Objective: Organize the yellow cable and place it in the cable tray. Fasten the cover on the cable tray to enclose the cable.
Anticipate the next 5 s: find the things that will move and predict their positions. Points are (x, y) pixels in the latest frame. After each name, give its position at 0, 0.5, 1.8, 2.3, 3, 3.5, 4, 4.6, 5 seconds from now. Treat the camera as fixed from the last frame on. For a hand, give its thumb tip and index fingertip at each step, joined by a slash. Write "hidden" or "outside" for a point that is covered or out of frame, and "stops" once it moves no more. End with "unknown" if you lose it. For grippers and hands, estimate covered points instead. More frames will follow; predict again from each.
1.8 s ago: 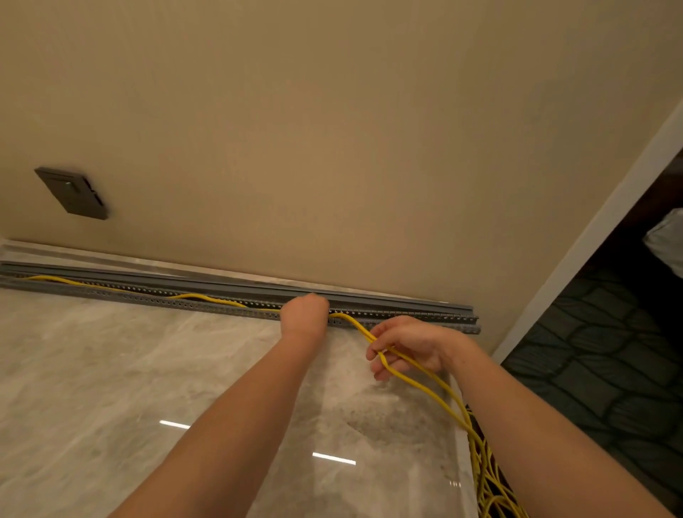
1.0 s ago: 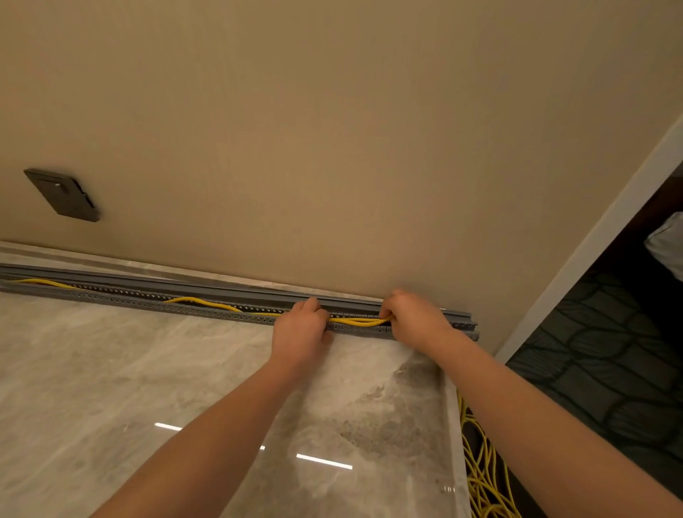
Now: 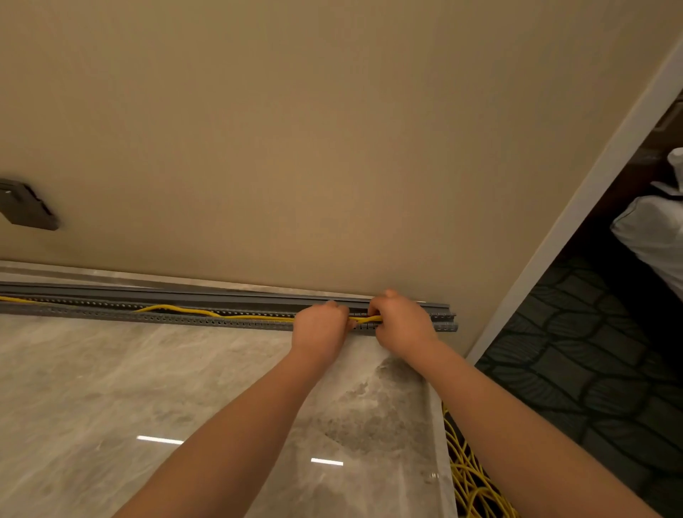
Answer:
yellow cable: (359, 319) (369, 322) (385, 320) (402, 321) (407, 322) (368, 321) (255, 319) (179, 317) (171, 315)
left hand: (353, 314)/(338, 314) (339, 321)/(343, 317) (361, 311)/(369, 309) (383, 316)/(393, 312) (370, 322)/(388, 310) (341, 326)/(359, 310) (212, 332)/(230, 307) (154, 321)/(173, 305) (149, 312)/(175, 304)
right hand: (384, 322)/(371, 315) (386, 326)/(388, 362) (408, 309)/(411, 310) (424, 314)/(417, 312) (433, 326)/(434, 318) (390, 332)/(386, 308) (265, 328)/(261, 301) (193, 328)/(196, 317) (197, 321)/(199, 321)

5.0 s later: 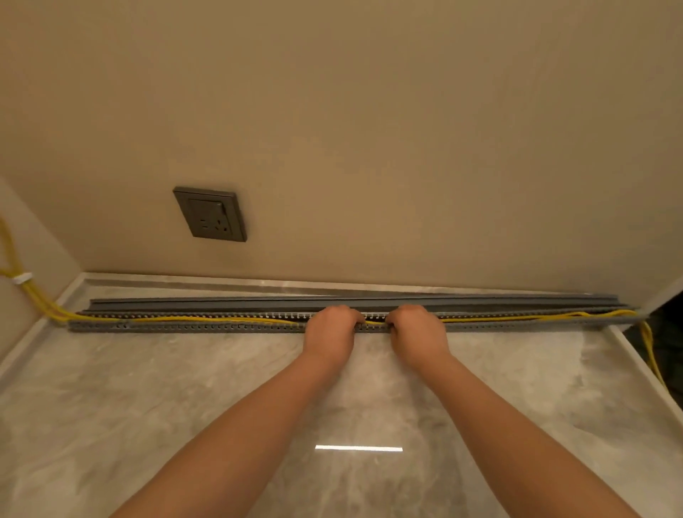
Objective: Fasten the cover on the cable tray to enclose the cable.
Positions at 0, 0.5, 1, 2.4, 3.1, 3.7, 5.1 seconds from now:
yellow cable: (374, 323) (278, 327) (153, 318) outside stops
gray slotted cable tray: (363, 327) (363, 327) (363, 327) (363, 327) (363, 327) (291, 332) (297, 333)
long gray tray cover: (363, 303) (363, 303) (363, 303) (312, 313) (292, 316) (268, 318) (273, 317)
left hand: (347, 321)/(363, 311) (257, 333)/(270, 310) (154, 318)/(162, 293) (141, 310)/(136, 296) (90, 327)/(103, 301) (77, 329)/(91, 315) (83, 332)/(101, 304)
right hand: (399, 326)/(392, 326) (298, 329)/(289, 316) (200, 297)/(198, 289) (194, 315)/(196, 311) (151, 326)/(166, 319) (100, 330)/(117, 323) (96, 331)/(114, 324)

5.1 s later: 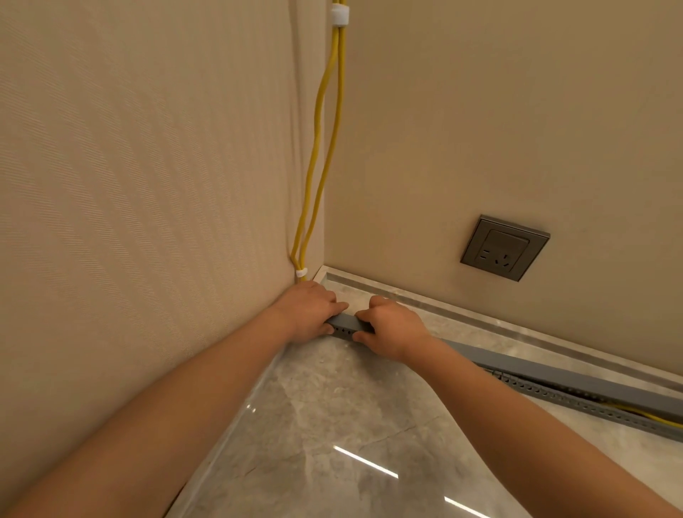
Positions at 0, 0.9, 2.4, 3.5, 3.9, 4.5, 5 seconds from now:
gray slotted cable tray: (523, 388) (512, 386) (511, 386) (510, 377) (507, 373) (504, 369) (573, 412)
long gray tray cover: (523, 368) (470, 370) (511, 370) (511, 366) (508, 358) (505, 358) (568, 390)
left hand: (336, 326)/(346, 302) (328, 326)/(326, 316) (329, 322)/(329, 310) (333, 327)/(336, 304) (332, 329)/(334, 311) (329, 332)/(331, 318) (382, 347)/(386, 317)
right hand: (352, 330)/(359, 326) (347, 329)/(352, 322) (341, 323)/(349, 324) (341, 322)/(343, 326) (345, 322)/(347, 312) (341, 326)/(347, 320) (428, 369)/(418, 346)

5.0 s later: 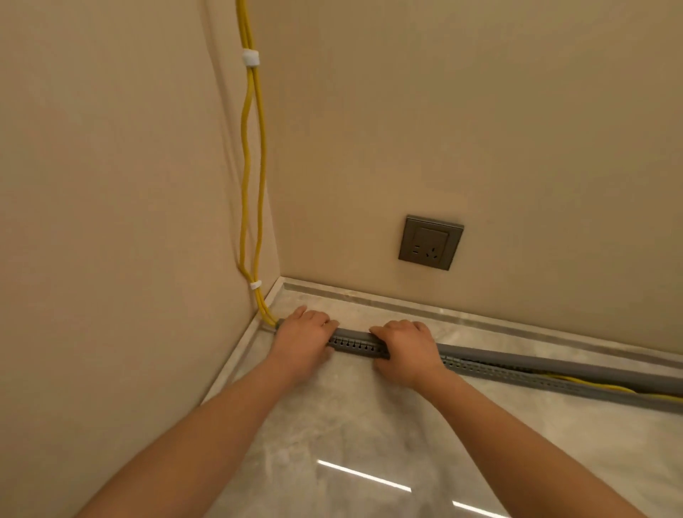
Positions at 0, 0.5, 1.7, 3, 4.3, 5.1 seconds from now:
gray slotted cable tray: (496, 375) (516, 378) (637, 400) outside outside outside
long gray tray cover: (496, 359) (516, 364) (637, 381) outside outside outside
left hand: (336, 343)/(339, 316) (500, 373)/(492, 339) outside outside outside outside
right hand: (378, 358)/(370, 339) (533, 388)/(517, 352) outside outside outside outside

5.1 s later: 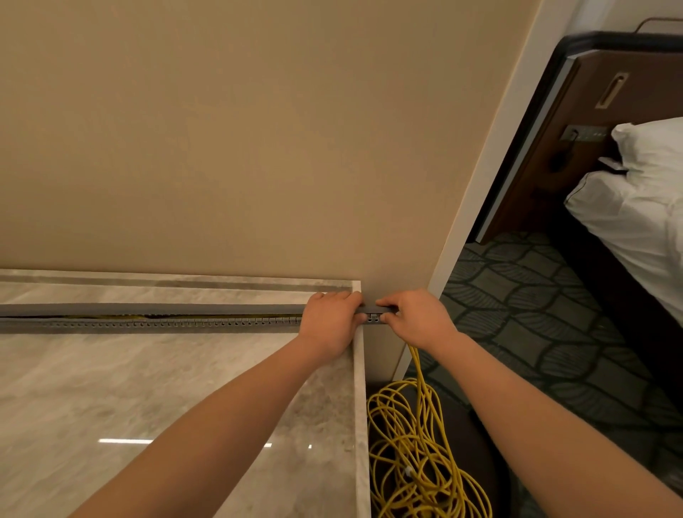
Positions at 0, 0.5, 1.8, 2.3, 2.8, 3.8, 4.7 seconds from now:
gray slotted cable tray: (171, 325) (168, 320) (171, 309) (97, 338) (57, 346) (71, 322) (93, 291)
long gray tray cover: (171, 310) (167, 306) (171, 298) (96, 323) (56, 328) (72, 310) (93, 280)
left hand: (365, 309)/(360, 301) (362, 305)/(356, 312) (355, 320)/(351, 307) (326, 321)/(325, 307) (213, 335)/(221, 310) outside/(23, 293) (16, 285)/(43, 267)
right hand: (381, 312)/(374, 299) (369, 318)/(371, 308) (367, 309)/(375, 306) (373, 323)/(375, 312) (273, 332)/(273, 323) (104, 323)/(113, 316) (122, 292)/(138, 273)

